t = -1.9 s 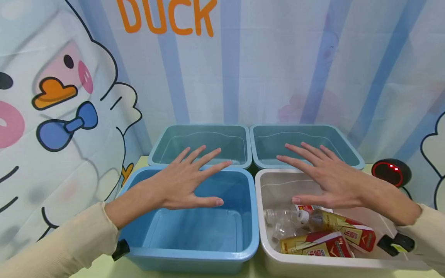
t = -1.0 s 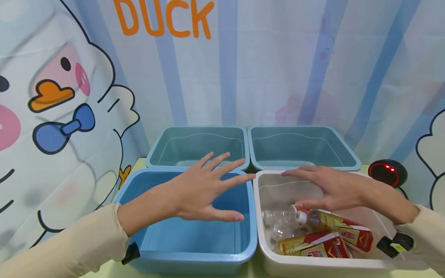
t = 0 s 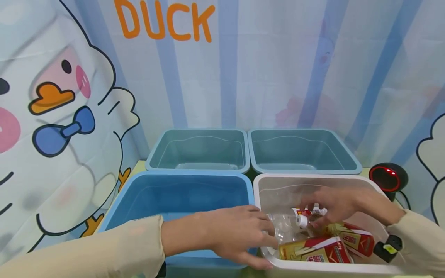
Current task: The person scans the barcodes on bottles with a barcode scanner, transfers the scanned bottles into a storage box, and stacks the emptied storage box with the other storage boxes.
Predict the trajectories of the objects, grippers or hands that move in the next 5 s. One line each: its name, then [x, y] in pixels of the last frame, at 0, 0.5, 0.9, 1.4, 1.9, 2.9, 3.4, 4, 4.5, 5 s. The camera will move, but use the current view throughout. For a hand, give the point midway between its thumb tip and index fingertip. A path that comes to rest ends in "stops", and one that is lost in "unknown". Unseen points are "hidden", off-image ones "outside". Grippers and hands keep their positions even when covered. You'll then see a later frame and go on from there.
gold and red drink bottle with white cap: [342, 235] [342, 235] [340, 234] [335, 219] [343, 206] [358, 177] [374, 165] [396, 152] [409, 150] [407, 151]
right hand: [296, 215] [299, 224] [298, 220] [297, 191] [305, 174] [333, 149] [352, 139] [379, 124] [397, 122] [398, 128]

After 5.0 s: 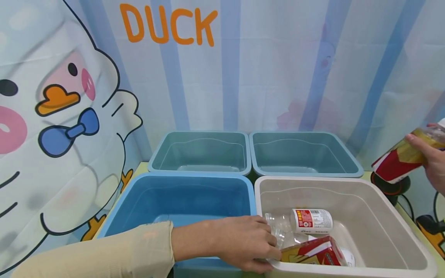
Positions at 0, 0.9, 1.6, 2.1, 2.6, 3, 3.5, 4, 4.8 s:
gold and red drink bottle with white cap: [408, 154] [398, 167] [397, 171] [400, 168] [403, 147] [382, 134] [339, 127] [303, 129] [243, 142]
right hand: [400, 131] [390, 142] [386, 146] [391, 141] [393, 123] [375, 109] [322, 109] [275, 118] [218, 138]

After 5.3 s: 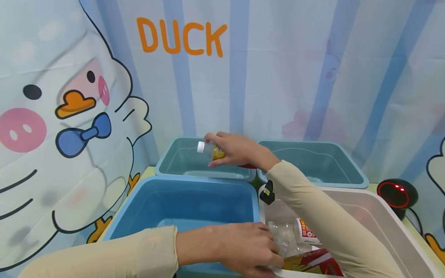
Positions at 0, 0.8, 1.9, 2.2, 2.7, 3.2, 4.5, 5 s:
gold and red drink bottle with white cap: [226, 154] [206, 171] stops
gold and red drink bottle with white cap: [311, 263] [311, 263] [311, 263] [311, 263] [311, 263] [311, 263] [316, 257] [319, 242]
right hand: [208, 154] [204, 159] [246, 176] [263, 197] [278, 232] [287, 246] [297, 252] [299, 236]

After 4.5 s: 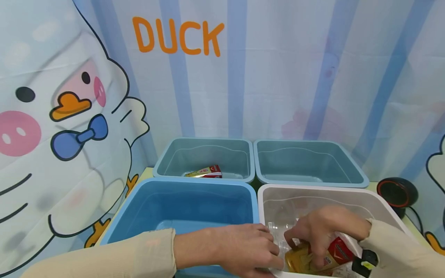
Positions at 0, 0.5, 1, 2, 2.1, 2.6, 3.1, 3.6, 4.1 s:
gold and red drink bottle with white cap: [316, 257] [319, 242] [324, 215] [349, 179] [353, 178] [364, 167] [376, 160] [387, 157] [395, 152]
right hand: [297, 251] [299, 235] [301, 207] [332, 161] [336, 160] [346, 146] [362, 133] [374, 129] [382, 126]

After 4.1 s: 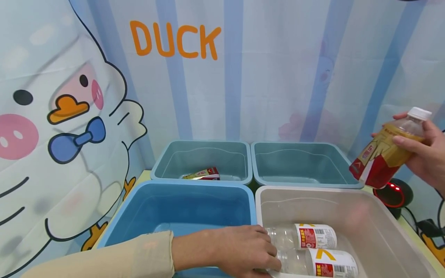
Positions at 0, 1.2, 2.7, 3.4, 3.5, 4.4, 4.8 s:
gold and red drink bottle with white cap: [388, 153] [404, 160] [398, 180] [404, 175] [406, 173] [386, 148] [354, 136]
right hand: [375, 127] [398, 135] [389, 156] [395, 153] [397, 151] [382, 128] [344, 118]

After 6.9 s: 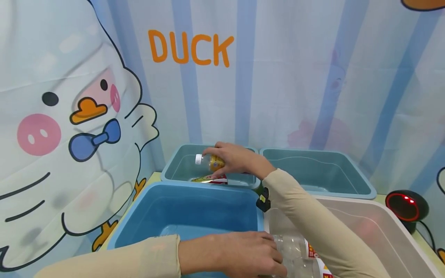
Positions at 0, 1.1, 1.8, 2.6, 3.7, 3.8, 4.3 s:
right hand: [208, 164] [236, 165] [262, 181] [280, 229] [282, 239] [281, 239] [281, 245]

